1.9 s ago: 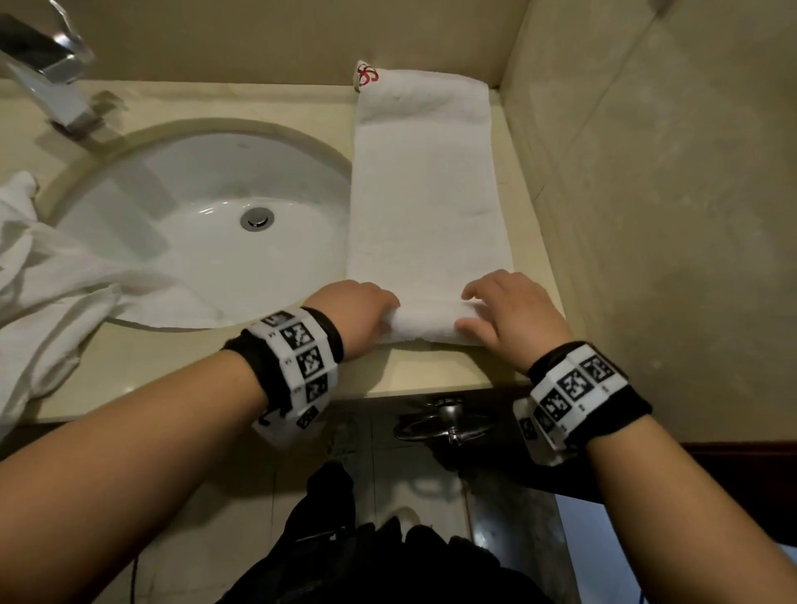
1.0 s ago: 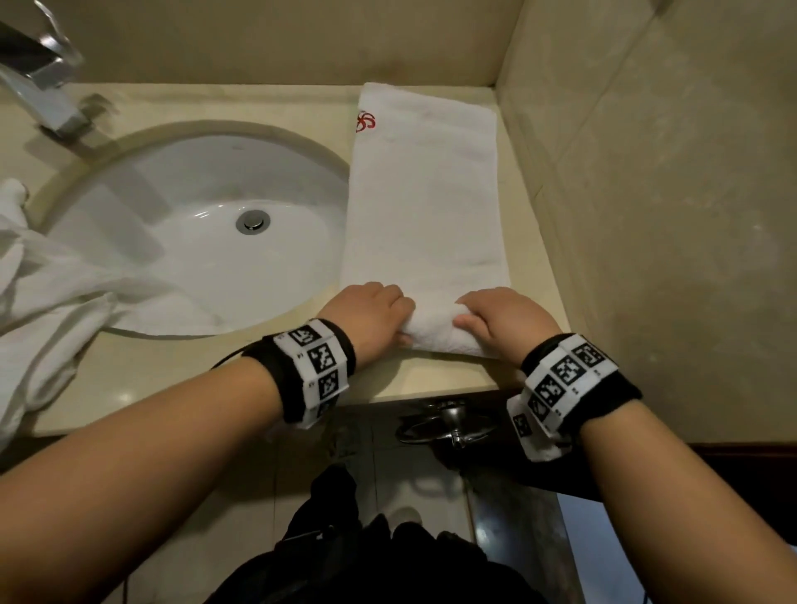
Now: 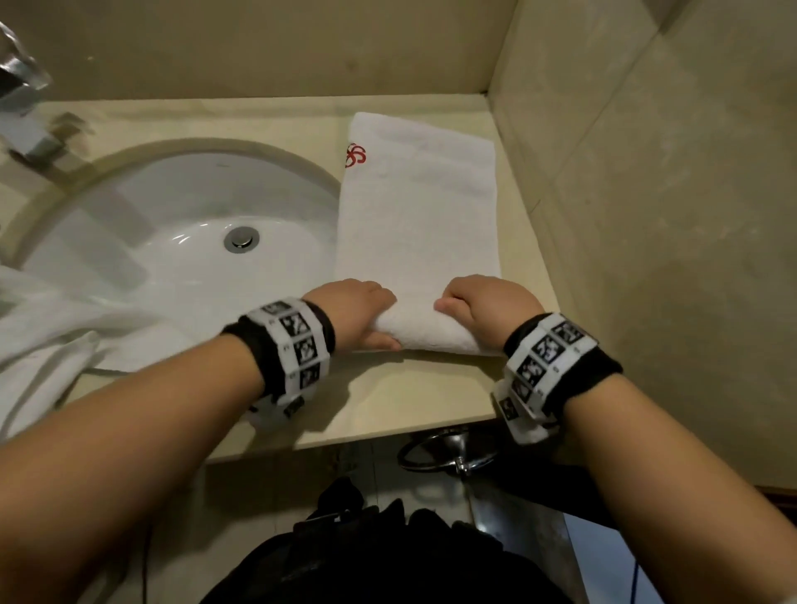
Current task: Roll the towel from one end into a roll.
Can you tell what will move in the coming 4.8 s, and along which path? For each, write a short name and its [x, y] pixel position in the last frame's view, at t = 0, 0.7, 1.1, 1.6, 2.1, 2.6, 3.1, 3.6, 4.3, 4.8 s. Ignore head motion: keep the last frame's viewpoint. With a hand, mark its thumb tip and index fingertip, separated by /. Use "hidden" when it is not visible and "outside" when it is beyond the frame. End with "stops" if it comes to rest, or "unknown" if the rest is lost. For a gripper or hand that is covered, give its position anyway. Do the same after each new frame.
white towel with red flower logo: [418, 243] [418, 225] [418, 211] [425, 209] [425, 222] [426, 227] [423, 231] [434, 213] [276, 189] outside
left hand: [402, 343]/[392, 305] [408, 288]/[393, 259] [411, 261]/[397, 246] [413, 251]/[403, 222] [416, 236]/[408, 212] [414, 229]/[409, 200] [405, 233]/[409, 194] [387, 219]/[410, 163] [192, 213]/[202, 146] outside
right hand: [434, 301]/[443, 302] [424, 303]/[434, 274] [424, 276]/[436, 241] [424, 260]/[441, 224] [418, 243]/[434, 222] [421, 240]/[435, 216] [421, 236]/[436, 223] [464, 248]/[474, 185] [352, 206]/[329, 166] outside

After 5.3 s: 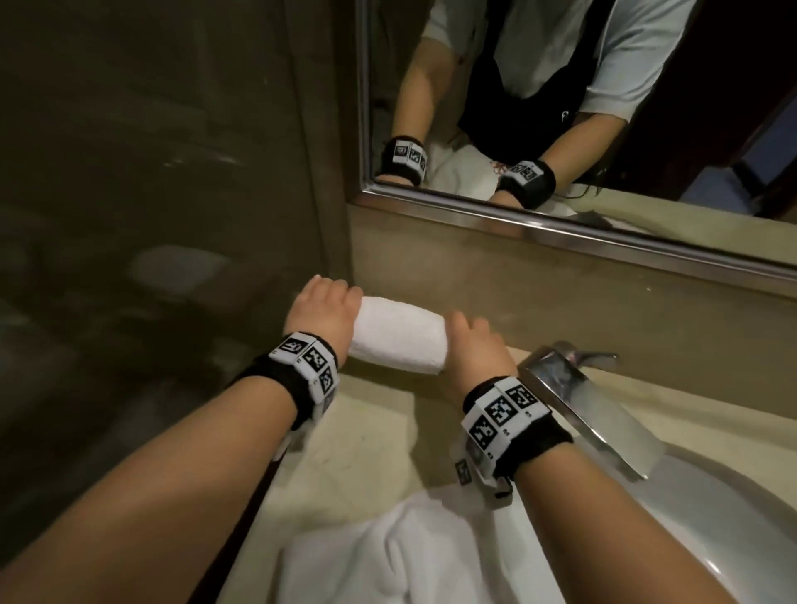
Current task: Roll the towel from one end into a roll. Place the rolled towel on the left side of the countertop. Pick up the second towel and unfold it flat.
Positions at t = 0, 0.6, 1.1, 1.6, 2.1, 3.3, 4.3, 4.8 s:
white towel with red flower logo: [395, 334] [388, 325] [388, 309] stops
white towel with red flower logo: [398, 554] [398, 554] outside outside outside outside outside outside
left hand: [336, 336]/[355, 292] [332, 329]/[347, 277] outside/[350, 581] outside outside unknown
right hand: [454, 364]/[447, 325] [432, 346]/[433, 298] outside/[417, 597] outside unknown

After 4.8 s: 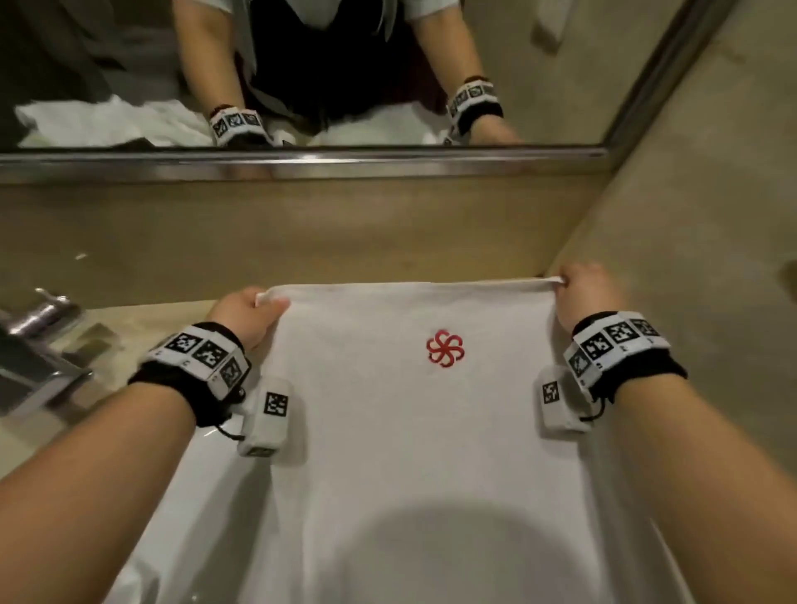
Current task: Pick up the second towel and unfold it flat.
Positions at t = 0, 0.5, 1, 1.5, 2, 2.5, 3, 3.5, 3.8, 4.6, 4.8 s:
white towel with red flower logo: [430, 467] [438, 490] [435, 486] [458, 510] [476, 526] [507, 538] [492, 590] outside outside outside outside
left hand: [287, 296]/[281, 310] [295, 366]/[273, 358] [281, 360]/[287, 359] [410, 593]/[409, 599] outside outside outside outside outside outside outside
right hand: [568, 283]/[558, 282] [555, 388]/[563, 386] [572, 372]/[573, 371] outside outside outside outside outside outside outside outside

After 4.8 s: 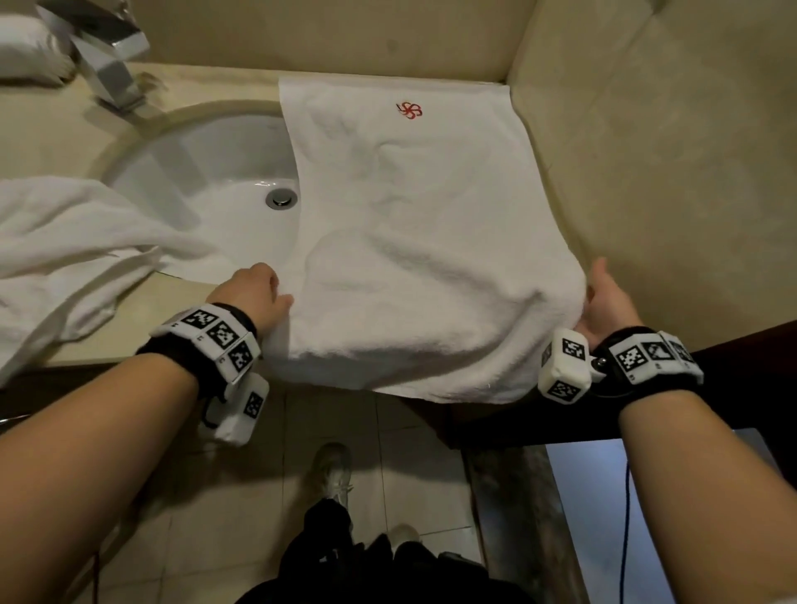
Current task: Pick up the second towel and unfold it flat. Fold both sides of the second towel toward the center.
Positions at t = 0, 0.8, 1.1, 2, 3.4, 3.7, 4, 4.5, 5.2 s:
white towel with red flower logo: [421, 243] [411, 244] [402, 236] [397, 229] [392, 222] [397, 204] [402, 194] [403, 206] [393, 207]
left hand: [287, 297]/[272, 287] [280, 304]/[277, 299] [283, 178]/[275, 174] [277, 125]/[275, 137] [300, 288]/[319, 285] [315, 277]/[336, 264] [319, 269]/[337, 261] [345, 252]/[324, 248] [315, 261]/[314, 258]
right hand: [590, 261]/[537, 264] [533, 277]/[531, 273] [501, 182]/[498, 180] [493, 142]/[494, 145] [289, 312]/[299, 320] [315, 307]/[333, 289] [406, 333]/[412, 317] [447, 344]/[440, 345] [389, 320]/[397, 332]

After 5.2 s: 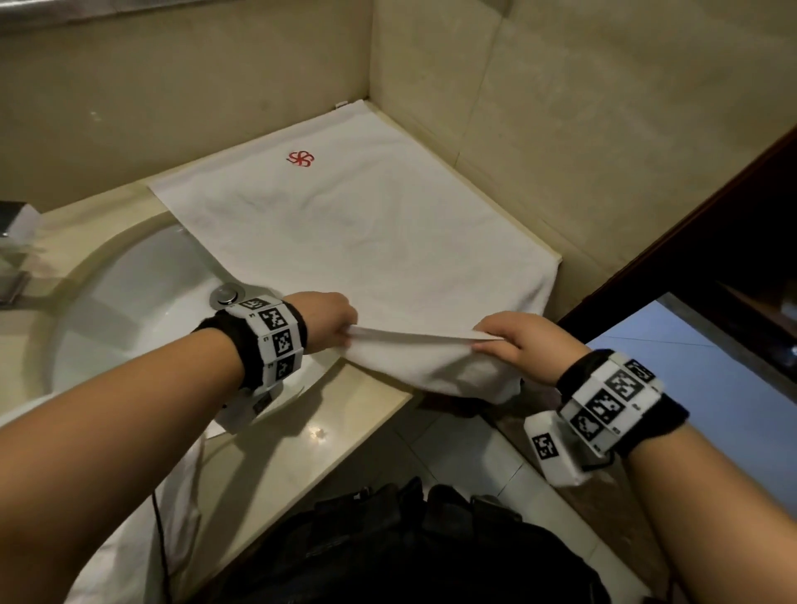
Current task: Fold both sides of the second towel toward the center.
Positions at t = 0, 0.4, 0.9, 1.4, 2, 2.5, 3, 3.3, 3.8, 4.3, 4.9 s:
white towel with red flower logo: [380, 249] [408, 247] [439, 239] [388, 234] [357, 193] [394, 219] [400, 217] [393, 219] [398, 217] [399, 216] [410, 222]
left hand: [352, 333]/[343, 331] [375, 261]/[371, 259] [460, 201]/[457, 203] [340, 196]/[348, 192] [203, 112]/[222, 111] [310, 158]/[302, 159] [321, 155]/[305, 157] [305, 160]/[298, 157] [316, 155]/[302, 155] [323, 159]/[306, 170] [344, 194]/[336, 191]
right hand: [469, 342]/[474, 347] [552, 364]/[544, 371] [592, 288]/[587, 280] [407, 206]/[402, 200] [295, 130]/[307, 144] [396, 145]/[402, 141] [399, 133]/[404, 139] [402, 138]/[404, 142] [398, 145]/[406, 143] [438, 165]/[427, 167] [453, 168]/[452, 168]

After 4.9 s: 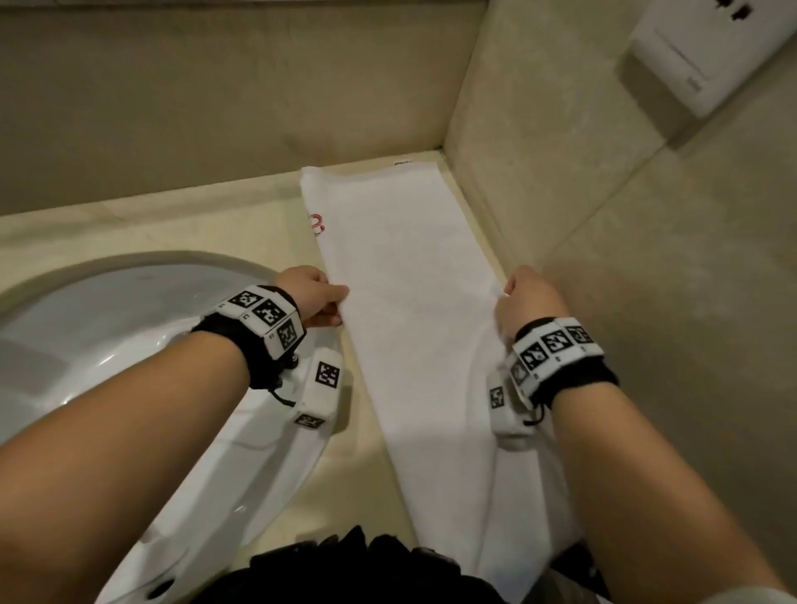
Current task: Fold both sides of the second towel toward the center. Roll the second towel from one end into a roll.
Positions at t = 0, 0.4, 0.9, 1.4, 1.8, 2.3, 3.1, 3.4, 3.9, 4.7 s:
white towel with red flower logo: [426, 342] [429, 350] [416, 365] [416, 372] [427, 373] [428, 380] [439, 413] [442, 412] [413, 368] [411, 331]
left hand: [345, 289]/[329, 292] [365, 326]/[357, 323] [351, 354]/[348, 349] [371, 421]/[374, 416] [384, 451]/[380, 444] [387, 484]/[390, 461] [383, 522]/[374, 545] [382, 514]/[379, 542] [315, 344]/[307, 318] [309, 257]/[315, 234]
right hand: [510, 294]/[510, 290] [530, 353]/[505, 332] [483, 332]/[488, 337] [497, 413]/[480, 393] [562, 401]/[558, 428] [590, 469]/[588, 477] [575, 494]/[585, 502] [575, 488]/[579, 479] [460, 319]/[453, 305] [412, 238]/[414, 229]

